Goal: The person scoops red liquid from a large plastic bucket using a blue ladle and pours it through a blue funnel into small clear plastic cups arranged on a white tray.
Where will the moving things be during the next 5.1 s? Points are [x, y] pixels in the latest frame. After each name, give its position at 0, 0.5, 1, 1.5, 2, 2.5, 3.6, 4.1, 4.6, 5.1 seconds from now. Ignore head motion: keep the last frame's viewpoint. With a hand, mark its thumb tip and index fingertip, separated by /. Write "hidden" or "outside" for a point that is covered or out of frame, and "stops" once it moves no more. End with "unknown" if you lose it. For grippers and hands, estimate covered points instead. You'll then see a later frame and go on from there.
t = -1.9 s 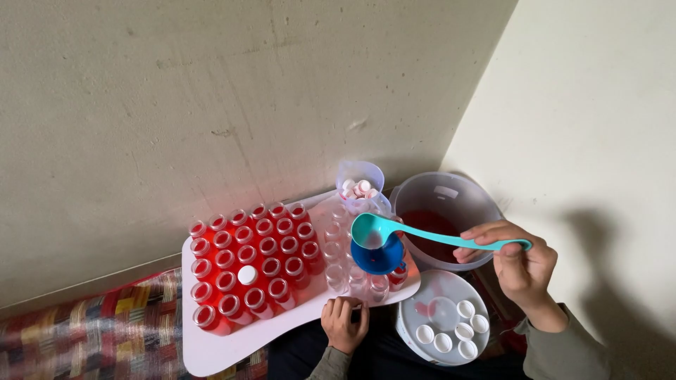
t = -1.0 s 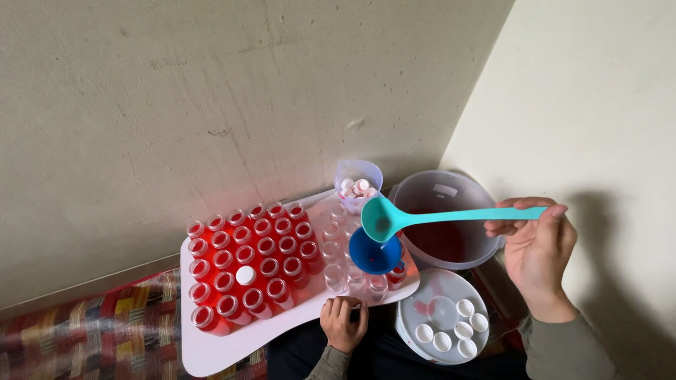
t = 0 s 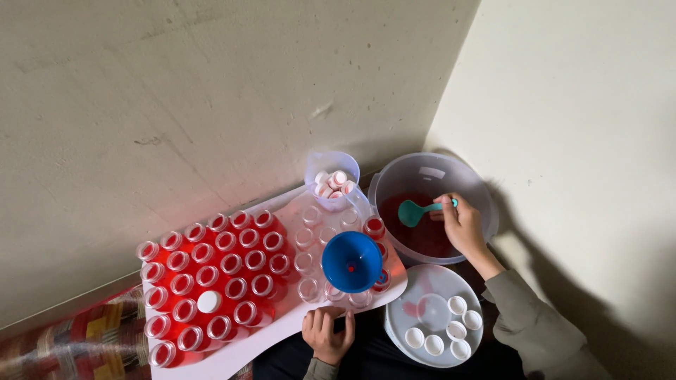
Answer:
turquoise plastic ladle: [425, 209] [423, 212] [433, 208] [459, 194] [445, 219] [418, 249] [402, 280] [396, 292] [395, 303] [455, 202]
right hand: [444, 198]/[436, 205] [436, 200]/[428, 208] [473, 186]/[457, 195] [545, 175]/[514, 182] [564, 200]/[515, 204] [515, 248]/[474, 240] [499, 314]/[455, 286] [490, 362]/[446, 322] outside/[444, 347] [572, 201]/[532, 199]

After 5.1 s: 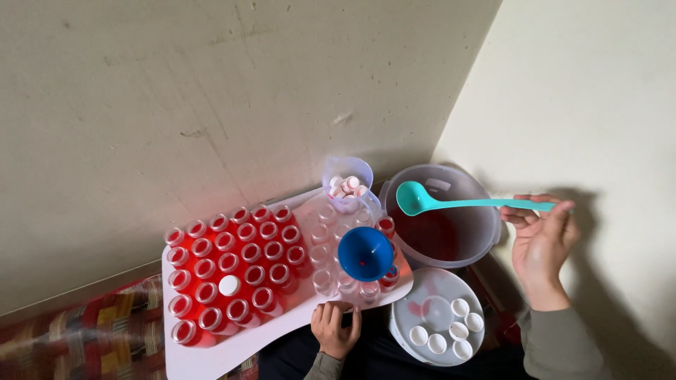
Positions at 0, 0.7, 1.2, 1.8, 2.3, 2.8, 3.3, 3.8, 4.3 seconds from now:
turquoise plastic ladle: [463, 203] [438, 218] [437, 219] [474, 214] [440, 238] [422, 255] [448, 230] [480, 215] [460, 223]
right hand: [570, 203]/[534, 201] [448, 209]/[444, 213] [471, 200]/[461, 207] [569, 199]/[540, 204] [523, 246]/[497, 238] [493, 277]/[471, 261] [553, 228]/[520, 226] [578, 221]/[551, 216] [557, 227]/[526, 225]

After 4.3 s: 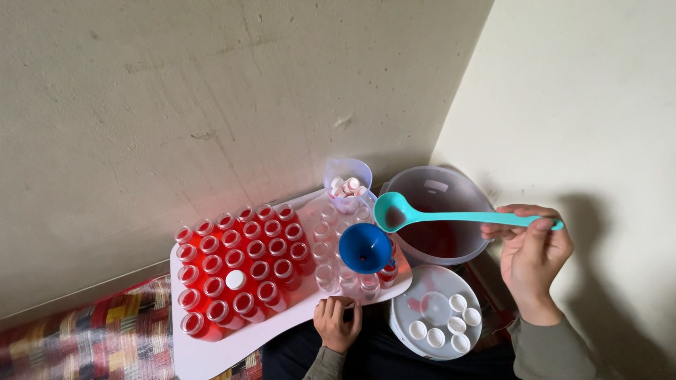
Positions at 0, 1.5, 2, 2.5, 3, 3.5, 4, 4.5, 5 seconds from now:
turquoise plastic ladle: [454, 216] [455, 227] [456, 227] [454, 229] [450, 230] [451, 230] [448, 229] [447, 221] [443, 214]
blue plastic funnel: [364, 248] [367, 248] [368, 248] [366, 249] [367, 249] [366, 249] [366, 248] [358, 242] [363, 221]
left hand: [357, 299]/[352, 304] [376, 278]/[341, 241] [354, 271]/[331, 244] [385, 283]/[356, 277] [388, 279]/[361, 279] [383, 281]/[363, 283] [382, 281]/[366, 286] [375, 276]/[358, 281] [376, 252]/[360, 257]
right hand: [544, 217]/[516, 217] [553, 238]/[523, 230] [555, 238]/[525, 229] [551, 238]/[521, 229] [545, 238]/[516, 229] [544, 237]/[515, 229] [544, 237]/[514, 229] [553, 231]/[518, 223] [542, 220]/[509, 214]

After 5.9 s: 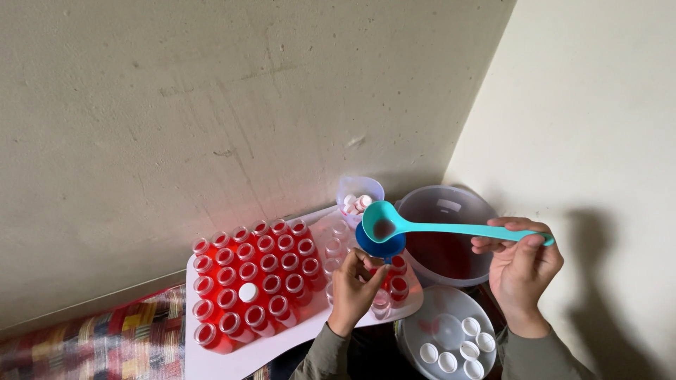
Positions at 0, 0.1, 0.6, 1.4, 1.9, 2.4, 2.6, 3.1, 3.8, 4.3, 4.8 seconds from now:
turquoise plastic ladle: [445, 228] [444, 228] [435, 234] [427, 247] [466, 224] [448, 222] [444, 224] [439, 238] [469, 209] [458, 204] [431, 213]
left hand: [388, 268]/[370, 271] [386, 270]/[368, 271] [382, 273]/[364, 273] [358, 282]/[347, 288] [349, 314]/[346, 327] [348, 313]/[344, 326] [353, 312]/[348, 327] [358, 313]/[351, 326] stops
right hand: [538, 234]/[507, 230] [535, 235]/[506, 229] [500, 257]/[482, 245] [490, 287]/[472, 274] [516, 224]/[501, 224] [459, 216]/[455, 219] [459, 215]/[453, 219] [466, 215]/[458, 222] [535, 183]/[517, 193] [548, 173]/[519, 183] [497, 190]/[475, 196]

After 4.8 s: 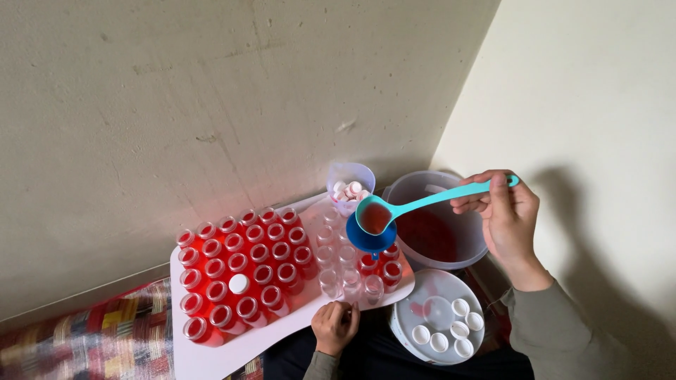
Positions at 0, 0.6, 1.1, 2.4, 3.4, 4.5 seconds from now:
turquoise plastic ladle: [429, 201] [423, 201] [425, 202] [423, 210] [443, 206] [435, 214]
right hand: [496, 176]/[474, 182] [490, 182]/[470, 188] [492, 187]/[473, 192] [494, 213]/[473, 212] [475, 188]/[465, 197] [454, 196]/[447, 204]

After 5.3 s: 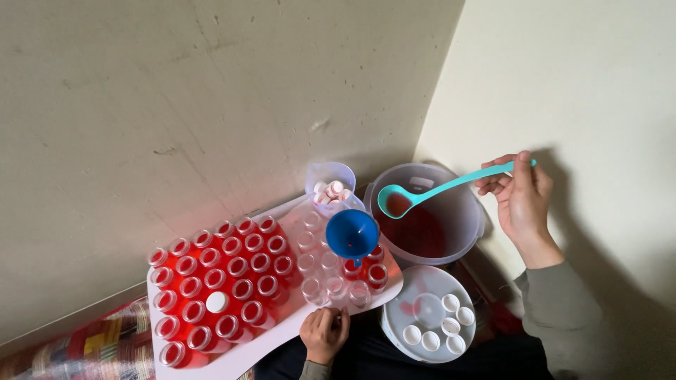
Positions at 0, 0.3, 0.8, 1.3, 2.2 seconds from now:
turquoise plastic ladle: [444, 187] [433, 193] [410, 211] [402, 219] [402, 225]
right hand: [521, 153]/[497, 165] [524, 158]/[493, 169] [485, 198]/[457, 198] [473, 214]/[447, 213] [470, 228]/[449, 227]

